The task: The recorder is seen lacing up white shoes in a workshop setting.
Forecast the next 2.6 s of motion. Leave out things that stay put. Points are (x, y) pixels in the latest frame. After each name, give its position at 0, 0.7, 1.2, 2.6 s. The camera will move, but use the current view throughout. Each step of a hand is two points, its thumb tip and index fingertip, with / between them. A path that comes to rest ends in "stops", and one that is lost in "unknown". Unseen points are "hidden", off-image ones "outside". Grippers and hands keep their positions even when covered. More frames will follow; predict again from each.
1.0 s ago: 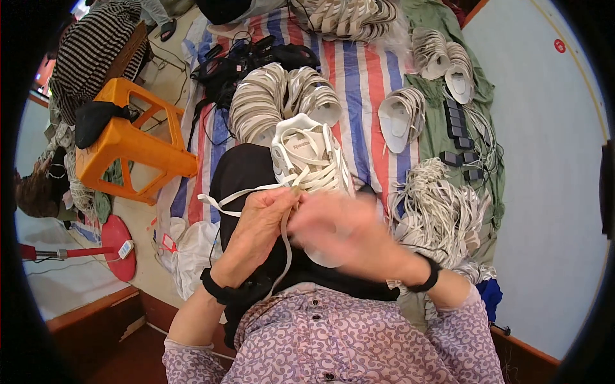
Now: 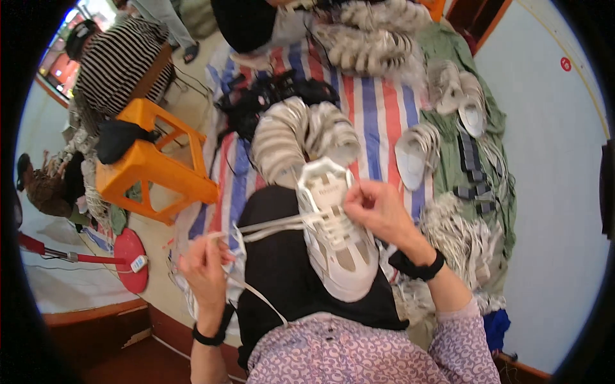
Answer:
white sneaker upper: (335, 230) (341, 237) (348, 237) (347, 230)
white shoelace: (269, 227) (280, 254) (323, 280) (322, 272)
left hand: (213, 240)/(223, 240) (239, 258)/(247, 240) (325, 226)/(324, 233) (321, 224)/(317, 222)
right hand: (349, 206)/(351, 206) (342, 241)/(343, 238) (342, 281)/(346, 278) (334, 274)/(339, 270)

